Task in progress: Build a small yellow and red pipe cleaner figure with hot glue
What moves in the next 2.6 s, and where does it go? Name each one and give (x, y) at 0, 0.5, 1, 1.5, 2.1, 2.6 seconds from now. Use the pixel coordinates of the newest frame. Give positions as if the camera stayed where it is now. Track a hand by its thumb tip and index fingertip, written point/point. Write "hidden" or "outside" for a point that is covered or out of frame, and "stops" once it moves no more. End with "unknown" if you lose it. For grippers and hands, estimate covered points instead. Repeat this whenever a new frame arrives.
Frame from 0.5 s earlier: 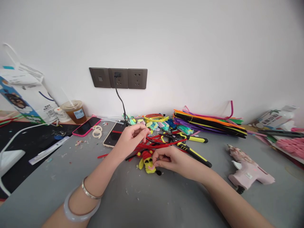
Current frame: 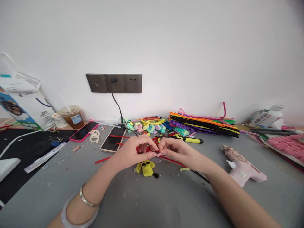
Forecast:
small pink pipe cleaner piece: (159, 154) (160, 153) (160, 155) (156, 142) (156, 148) (153, 142)
left hand: (157, 154)/(157, 153) (159, 157)/(156, 158) (158, 155)/(157, 157) (152, 144)/(154, 147) (155, 149)/(155, 152) (151, 143)/(152, 146)
right hand: (160, 150)/(162, 156) (161, 153)/(161, 153) (160, 155)/(163, 156) (174, 132)/(175, 135) (187, 152)/(186, 137) unknown

